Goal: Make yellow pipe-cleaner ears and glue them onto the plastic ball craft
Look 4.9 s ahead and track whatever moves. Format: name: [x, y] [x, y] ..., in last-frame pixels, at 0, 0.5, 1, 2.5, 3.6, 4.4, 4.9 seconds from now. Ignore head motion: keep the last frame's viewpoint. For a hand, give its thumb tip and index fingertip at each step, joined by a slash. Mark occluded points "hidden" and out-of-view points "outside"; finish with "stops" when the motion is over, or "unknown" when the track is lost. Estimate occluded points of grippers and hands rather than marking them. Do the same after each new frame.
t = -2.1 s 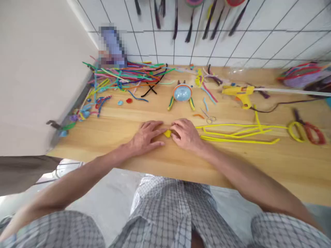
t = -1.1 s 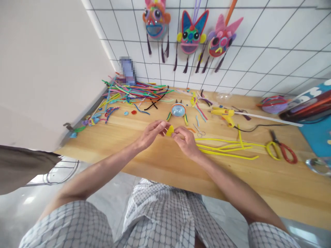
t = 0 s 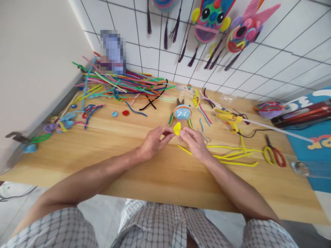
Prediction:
yellow pipe-cleaner triangle ear: [177, 129] [176, 129] [177, 129] [176, 133] [174, 132] [169, 131] [166, 134]
right hand: [179, 131]/[181, 141] [176, 133]/[176, 142] [178, 132]/[179, 142] [176, 137]/[180, 144] [177, 137]/[175, 141] [172, 137]/[168, 136] [169, 139]/[164, 132]

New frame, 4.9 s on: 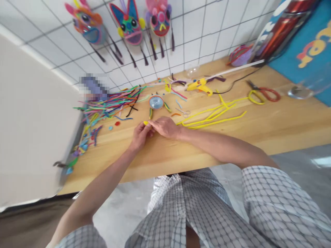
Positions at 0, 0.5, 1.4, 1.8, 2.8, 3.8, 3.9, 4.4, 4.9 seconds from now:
yellow pipe-cleaner triangle ear: [146, 123] [134, 131] [131, 124] [129, 127] [122, 127] stops
yellow pipe cleaner: [192, 127] [192, 127] [192, 127] [192, 127] [192, 127] [192, 127] [192, 127] [192, 127] [178, 125]
left hand: [152, 124]/[151, 127] [134, 124]/[129, 130] [135, 132]/[130, 120] [129, 129]/[128, 124] [119, 133]/[121, 126] [131, 134]/[126, 123] [130, 134]/[126, 122] [152, 136]/[154, 132] [157, 129]/[161, 130]
right hand: [152, 127]/[147, 124] [154, 126]/[147, 122] [167, 123]/[160, 121] [179, 126]/[175, 126] [180, 126]/[175, 126] [185, 115]/[182, 115] [188, 112]/[185, 112] [177, 132]/[179, 132] [178, 124]/[179, 126]

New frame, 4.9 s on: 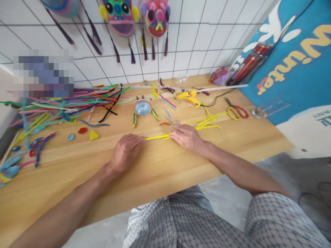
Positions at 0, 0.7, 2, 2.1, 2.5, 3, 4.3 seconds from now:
yellow pipe-cleaner triangle ear: [94, 136] [94, 136] [94, 136] [94, 136] [90, 133] [110, 101] [133, 102]
yellow pipe cleaner: [168, 136] [160, 109] [140, 125] [147, 122] [157, 118] [155, 130] [155, 133]
left hand: [144, 141]/[147, 142] [136, 132]/[139, 139] [134, 130]/[136, 135] [122, 124]/[123, 132] [97, 136]/[90, 137] [113, 104]/[110, 114] [133, 103]/[132, 106]
right hand: [169, 135]/[169, 137] [196, 106]/[194, 106] [141, 123]/[143, 125] [144, 120]/[145, 122] [145, 118]/[146, 121] [140, 134]/[140, 137] [135, 149]/[137, 150]

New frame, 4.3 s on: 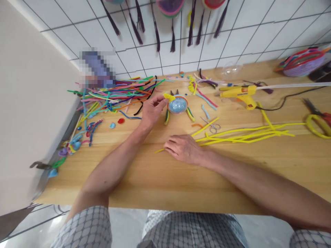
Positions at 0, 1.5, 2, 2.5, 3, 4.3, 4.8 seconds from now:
yellow pipe-cleaner triangle ear: [169, 98] [169, 98] [169, 98] [169, 98] [169, 99] [146, 134] [150, 132]
yellow pipe cleaner: [190, 137] [190, 137] [190, 136] [190, 135] [214, 95] [181, 118] [175, 122]
left hand: [169, 99]/[166, 102] [167, 100]/[167, 102] [168, 100]/[167, 103] [167, 100]/[166, 103] [168, 101]/[167, 104] [143, 133]/[144, 132] [148, 135]/[151, 128]
right hand: [165, 148]/[166, 149] [166, 147]/[166, 148] [167, 147]/[166, 148] [168, 144]/[168, 147] [201, 96]/[198, 98] [169, 122]/[168, 126] [164, 128]/[163, 131]

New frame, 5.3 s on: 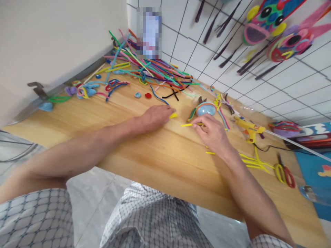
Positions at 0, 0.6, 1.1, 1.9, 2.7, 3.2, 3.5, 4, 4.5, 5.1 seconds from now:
yellow pipe-cleaner triangle ear: [173, 116] [172, 114] [216, 113] [226, 114] [227, 119] [228, 122] [227, 123] [230, 123] stops
yellow pipe cleaner: [204, 126] [208, 125] [249, 121] [253, 120] [260, 122] [259, 124] [262, 123] [265, 123] [263, 124] [262, 125]
left hand: [167, 115]/[173, 114] [170, 116]/[169, 113] [220, 118]/[219, 109] [232, 113]/[230, 107] [231, 114]/[231, 111] [232, 120]/[231, 116] [228, 125]/[229, 120] stops
right hand: [194, 124]/[192, 126] [198, 123]/[195, 123] [231, 114]/[224, 114] [239, 113]/[228, 113] [235, 115]/[231, 115] [235, 117]/[231, 116] [236, 119]/[227, 119] [241, 119]/[229, 118] [240, 118]/[231, 122] [243, 118]/[235, 122]

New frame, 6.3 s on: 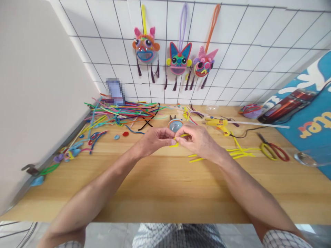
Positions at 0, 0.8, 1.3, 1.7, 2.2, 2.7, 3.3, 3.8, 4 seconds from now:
yellow pipe-cleaner triangle ear: [174, 145] [173, 142] [175, 143] [172, 137] [171, 134] [171, 129] stops
yellow pipe cleaner: [186, 136] [182, 136] [182, 135] [180, 132] [179, 131] [179, 129] [179, 133] [180, 130] [181, 130]
left hand: [179, 144]/[175, 141] [176, 140]/[173, 141] [177, 139]/[175, 141] [173, 134]/[172, 137] [175, 129]/[170, 134] [169, 124]/[166, 128] stops
right hand: [177, 137]/[178, 140] [179, 133]/[178, 137] [178, 134]/[178, 139] [179, 132]/[175, 134] [179, 133]/[170, 132] [178, 131]/[177, 131] [179, 134]/[171, 133] [176, 131]/[178, 131] [177, 132]/[178, 131]

